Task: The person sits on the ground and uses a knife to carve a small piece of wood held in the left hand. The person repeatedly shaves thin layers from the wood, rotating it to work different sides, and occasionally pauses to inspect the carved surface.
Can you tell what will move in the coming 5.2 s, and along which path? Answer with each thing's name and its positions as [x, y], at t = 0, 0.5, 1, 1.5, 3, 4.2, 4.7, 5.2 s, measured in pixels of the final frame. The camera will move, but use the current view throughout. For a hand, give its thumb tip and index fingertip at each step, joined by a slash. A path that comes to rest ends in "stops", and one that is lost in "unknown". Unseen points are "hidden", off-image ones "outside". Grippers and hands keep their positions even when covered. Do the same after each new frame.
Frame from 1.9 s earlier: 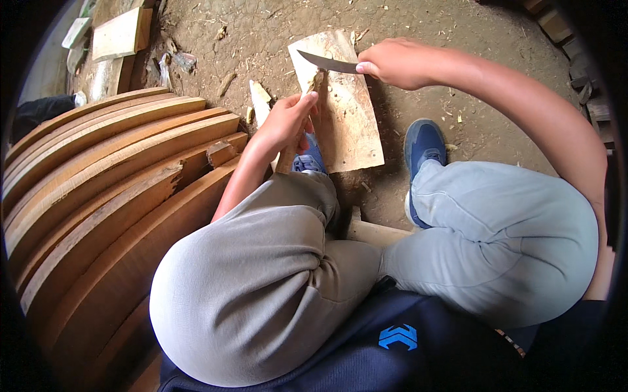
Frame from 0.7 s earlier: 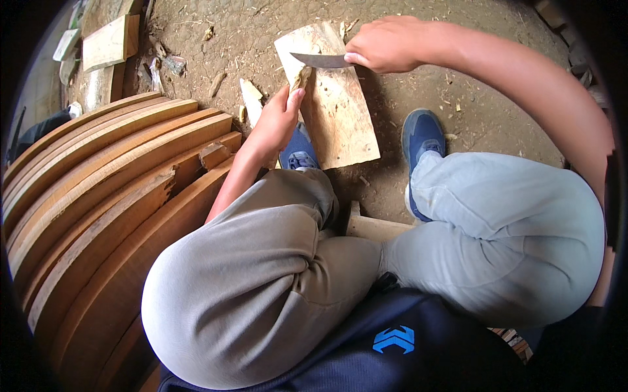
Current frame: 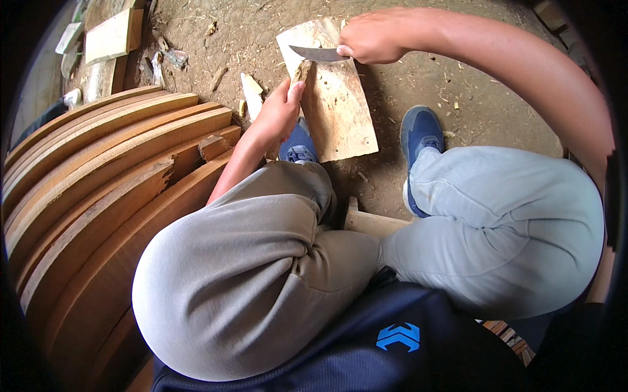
curved-blade knife: [332, 55] [325, 56] [304, 36] [320, 39] [348, 36] [350, 28] [356, 29] [373, 29]
narrow carved wooden stick: [286, 106] [285, 105] [292, 108] [301, 107] [305, 111] [296, 101] [303, 103] [298, 93]
left hand: [302, 83]/[301, 94] [302, 83]/[301, 95] [308, 82]/[301, 91] [321, 87]/[317, 106] [314, 85]/[319, 112] [306, 74]/[321, 89] [309, 74]/[319, 94] [308, 79]/[316, 87]
right hand: [344, 51]/[359, 50] [364, 58]/[364, 58] [327, 43]/[331, 39] [336, 67]/[326, 53] [335, 56]/[340, 62] [331, 42]/[338, 49] [351, 49]/[357, 50] [378, 37]/[383, 39]

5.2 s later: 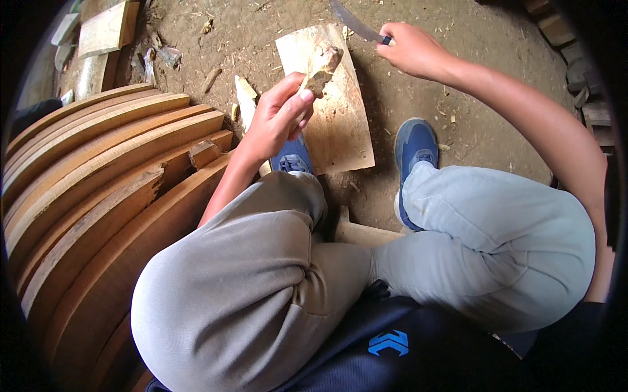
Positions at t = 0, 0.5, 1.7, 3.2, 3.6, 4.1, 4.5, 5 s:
curved-blade knife: [378, 38] [382, 42] [380, 47] [365, 48] [350, 88] [343, 80] [352, 78] [363, 80]
narrow carved wooden stick: [297, 103] [305, 102] [307, 295] [306, 129] [306, 150] [307, 137] [321, 134] [333, 138]
left hand: [309, 89]/[316, 98] [313, 100]/[323, 101] [280, 323]/[304, 262] [317, 95]/[319, 105] [322, 113]/[318, 135] [311, 95]/[317, 112] [322, 90]/[330, 108] [336, 98]/[343, 117]
right hand: [382, 47]/[386, 48] [384, 49]/[390, 50] [383, 57]/[388, 60] [378, 51]/[409, 70] [362, 89]/[392, 110] [352, 76]/[384, 90] [363, 75]/[395, 89] [374, 78]/[405, 91]

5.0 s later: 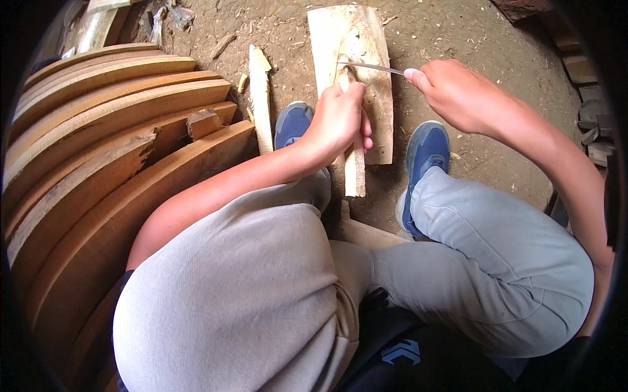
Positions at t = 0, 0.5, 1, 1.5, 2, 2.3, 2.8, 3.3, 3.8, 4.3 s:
curved-blade knife: [396, 72] [394, 73] [392, 72] [388, 72] [383, 55] [389, 57] [395, 70] [388, 58] [399, 63] [396, 69]
left hand: [363, 85]/[366, 107] [363, 86]/[367, 111] [361, 87]/[365, 116] [361, 89]/[364, 117] [363, 88]/[366, 109] [360, 89]/[362, 115] stops
right hand: [410, 72]/[436, 93] [408, 75]/[433, 95] [406, 78]/[437, 99] [401, 79]/[427, 101] [400, 68]/[422, 78] [408, 62]/[431, 78] [405, 78]/[433, 97] [410, 77]/[421, 84] [413, 66]/[436, 85] [408, 76]/[439, 96]

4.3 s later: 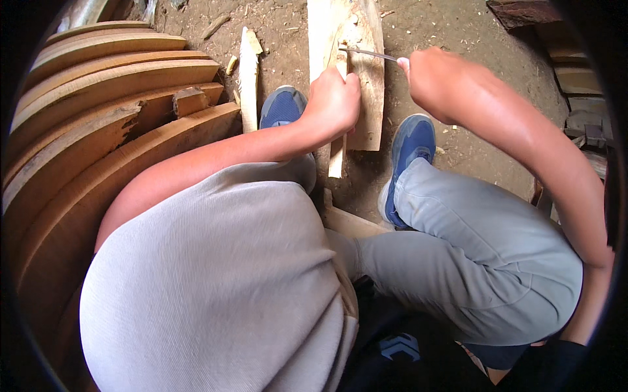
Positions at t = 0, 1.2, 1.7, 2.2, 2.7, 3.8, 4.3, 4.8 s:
curved-blade knife: [391, 58] [386, 58] [386, 59] [394, 50] [402, 46] [399, 68] stops
narrow carved wooden stick: [339, 113] [335, 115] [342, 115] [349, 112] [342, 111] [314, 105] stops
left hand: [351, 77]/[349, 104] [347, 80]/[343, 103] [351, 79]/[341, 91] [352, 78]/[342, 91] [352, 81]/[343, 92] [340, 91]/[327, 105] [336, 93]/[324, 108] [334, 94]/[324, 107]
right hand: [402, 65]/[431, 87] [406, 68]/[423, 81] [403, 70]/[420, 81] [407, 62]/[425, 72] [405, 53]/[435, 64] [413, 67]/[429, 75] [411, 64]/[422, 70] [413, 67]/[422, 73]

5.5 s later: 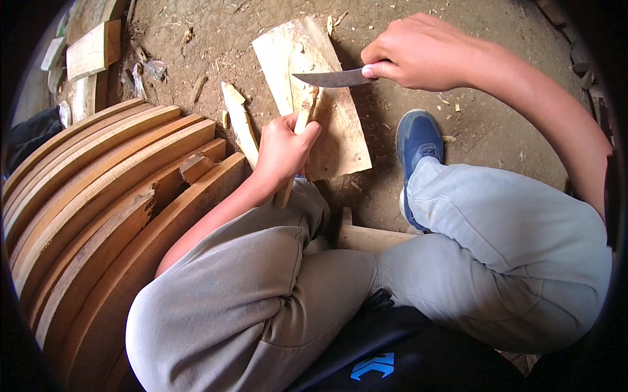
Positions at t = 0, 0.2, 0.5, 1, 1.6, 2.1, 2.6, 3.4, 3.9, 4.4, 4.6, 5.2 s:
curved-blade knife: [355, 77] [357, 77] [357, 80] [350, 82] [330, 76] [327, 73] [341, 81] [335, 83] [334, 68] [344, 82] [347, 81] [343, 86]
right hand: [372, 70]/[389, 69] [373, 71]/[390, 69] [371, 72]/[391, 71] [368, 76]/[381, 75] [343, 68]/[356, 62] [340, 69]/[354, 70] [356, 75]/[370, 73] [344, 78]/[360, 75] [345, 65]/[367, 63] [361, 74]/[377, 77] [362, 73]/[380, 76] [357, 80]/[373, 81]

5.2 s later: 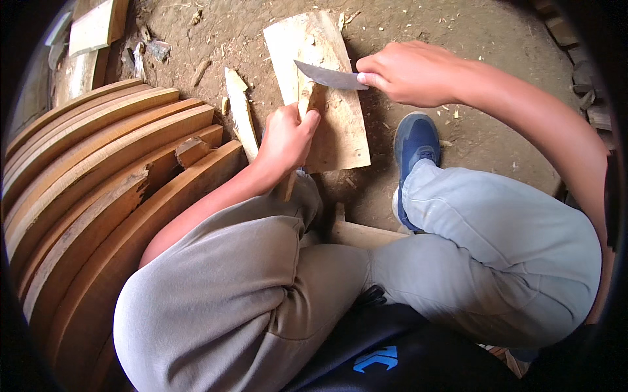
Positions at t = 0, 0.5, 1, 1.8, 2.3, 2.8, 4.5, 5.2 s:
curved-blade knife: [351, 81] [339, 71] [361, 46] [369, 65] [367, 73] [362, 68] [367, 73] [359, 16]
narrow carved wooden stick: [298, 135] [303, 131] [303, 137] [321, 137] [320, 138] [323, 137] [339, 129] [307, 125]
left hand: [313, 115]/[305, 127] [317, 116]/[310, 127] [320, 102]/[316, 126] [326, 94]/[329, 122] [324, 92]/[329, 123] [329, 95]/[326, 118] [341, 91]/[330, 110] [327, 95]/[312, 110]
right hand: [367, 77]/[380, 80] [354, 66]/[367, 70] [375, 44]/[391, 46] [379, 66]/[414, 87] [379, 71]/[413, 86] [380, 72]/[407, 81] [401, 98]/[402, 97] [406, 61]/[394, 40]

